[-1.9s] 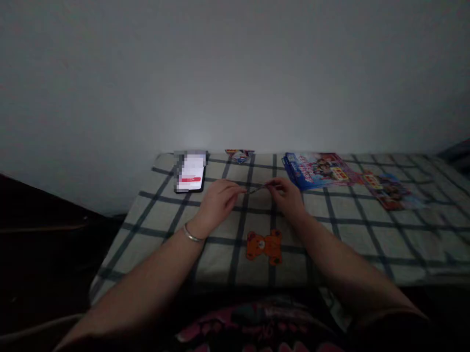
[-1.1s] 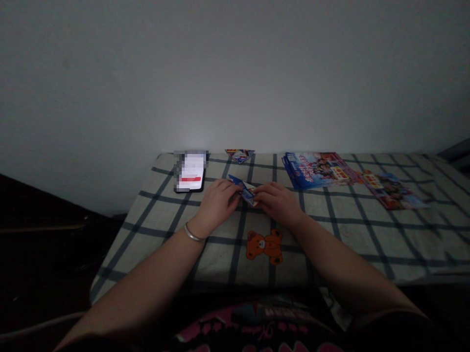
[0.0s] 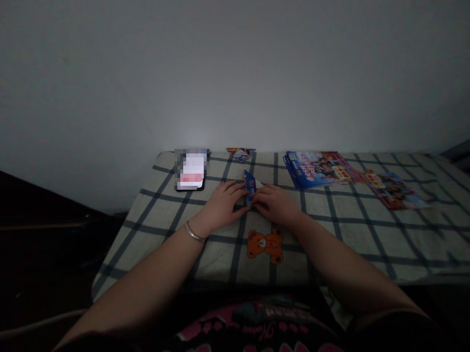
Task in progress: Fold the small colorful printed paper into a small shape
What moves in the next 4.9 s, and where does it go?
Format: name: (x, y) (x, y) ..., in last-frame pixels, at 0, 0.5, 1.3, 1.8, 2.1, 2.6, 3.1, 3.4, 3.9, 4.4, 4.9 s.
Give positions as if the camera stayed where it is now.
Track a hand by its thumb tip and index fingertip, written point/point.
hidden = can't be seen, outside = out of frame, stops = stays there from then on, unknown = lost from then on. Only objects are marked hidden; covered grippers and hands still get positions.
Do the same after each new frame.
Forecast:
left hand: (245, 209)/(249, 193) (244, 208)/(248, 193) (248, 206)/(249, 197) (248, 205)/(250, 195) (248, 208)/(248, 202) (247, 210)/(250, 208) (245, 212)/(245, 212) stops
right hand: (255, 204)/(252, 205) (253, 203)/(251, 203) (252, 202)/(251, 202) (252, 200)/(252, 197) (254, 199)/(252, 196) (255, 198)/(252, 195) (255, 198)/(252, 195) (255, 198)/(252, 195) (253, 203)/(251, 193) (253, 202)/(249, 184) (256, 199)/(249, 184)

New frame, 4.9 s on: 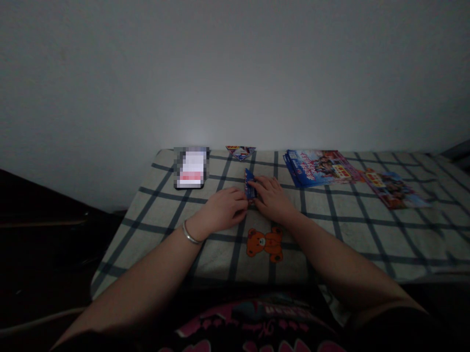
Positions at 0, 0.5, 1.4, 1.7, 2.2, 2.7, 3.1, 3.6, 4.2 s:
left hand: (246, 212)/(244, 213) (246, 211)/(244, 212) (247, 202)/(248, 184) (247, 202)/(251, 181) (249, 205)/(260, 184) (246, 201)/(260, 183) (242, 197)/(245, 170) (241, 194)/(251, 177) (237, 192)/(250, 182)
right hand: (256, 198)/(249, 183) (256, 197)/(249, 184) (258, 193)/(257, 176) (257, 195)/(254, 177) (253, 195)/(256, 169) (252, 199)/(251, 175) (252, 200)/(247, 175) (256, 195)/(249, 176) (259, 191)/(247, 182)

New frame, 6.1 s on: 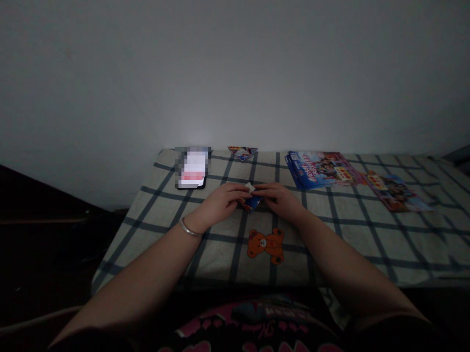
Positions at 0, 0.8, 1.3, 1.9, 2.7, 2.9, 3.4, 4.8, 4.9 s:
left hand: (235, 200)/(252, 197) (243, 203)/(252, 198) (247, 204)/(254, 192) (250, 202)/(253, 187) (254, 202)/(254, 186) (253, 202)/(253, 185) (250, 204)/(250, 185) (244, 207)/(238, 208) (244, 207)/(238, 207)
right hand: (264, 197)/(250, 194) (263, 198)/(250, 192) (259, 199)/(251, 191) (258, 197)/(249, 188) (260, 200)/(258, 199) (258, 202)/(254, 193) (257, 200)/(253, 187) (261, 205)/(261, 200) (263, 206)/(262, 201)

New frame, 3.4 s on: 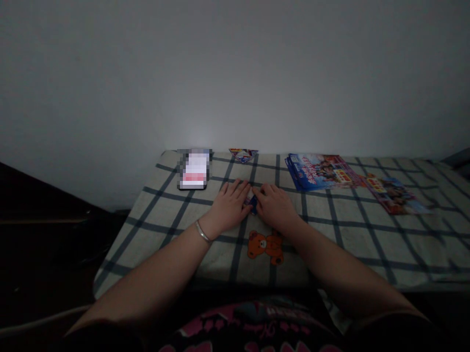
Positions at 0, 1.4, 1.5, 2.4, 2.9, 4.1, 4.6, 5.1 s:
left hand: (250, 205)/(250, 187) (244, 208)/(239, 209) (245, 208)/(239, 208) (248, 212)/(252, 194) (251, 213)/(251, 195) (248, 209)/(249, 205) stops
right hand: (258, 201)/(253, 189) (262, 207)/(262, 202) (263, 208)/(262, 203) (258, 206)/(253, 196) (257, 207)/(251, 196) (256, 207)/(252, 202) (257, 206)/(253, 203) (255, 208)/(254, 209)

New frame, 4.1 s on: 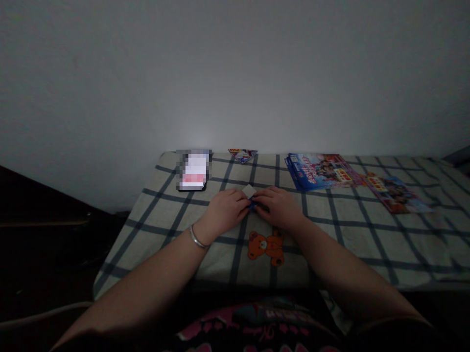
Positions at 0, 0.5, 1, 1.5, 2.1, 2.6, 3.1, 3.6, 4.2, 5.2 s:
small colorful folded paper: (250, 198) (250, 199) (249, 205) (248, 208) (249, 209) (249, 210) (249, 210) (249, 211) (249, 213) (249, 217)
left hand: (248, 209)/(249, 206) (249, 207)/(248, 206) (249, 207)/(245, 207) (247, 202)/(248, 196) (246, 202)/(242, 200) (244, 200)/(243, 189) (246, 200)/(248, 191) (247, 202)/(249, 195) (247, 201)/(252, 200) (248, 202)/(251, 199)

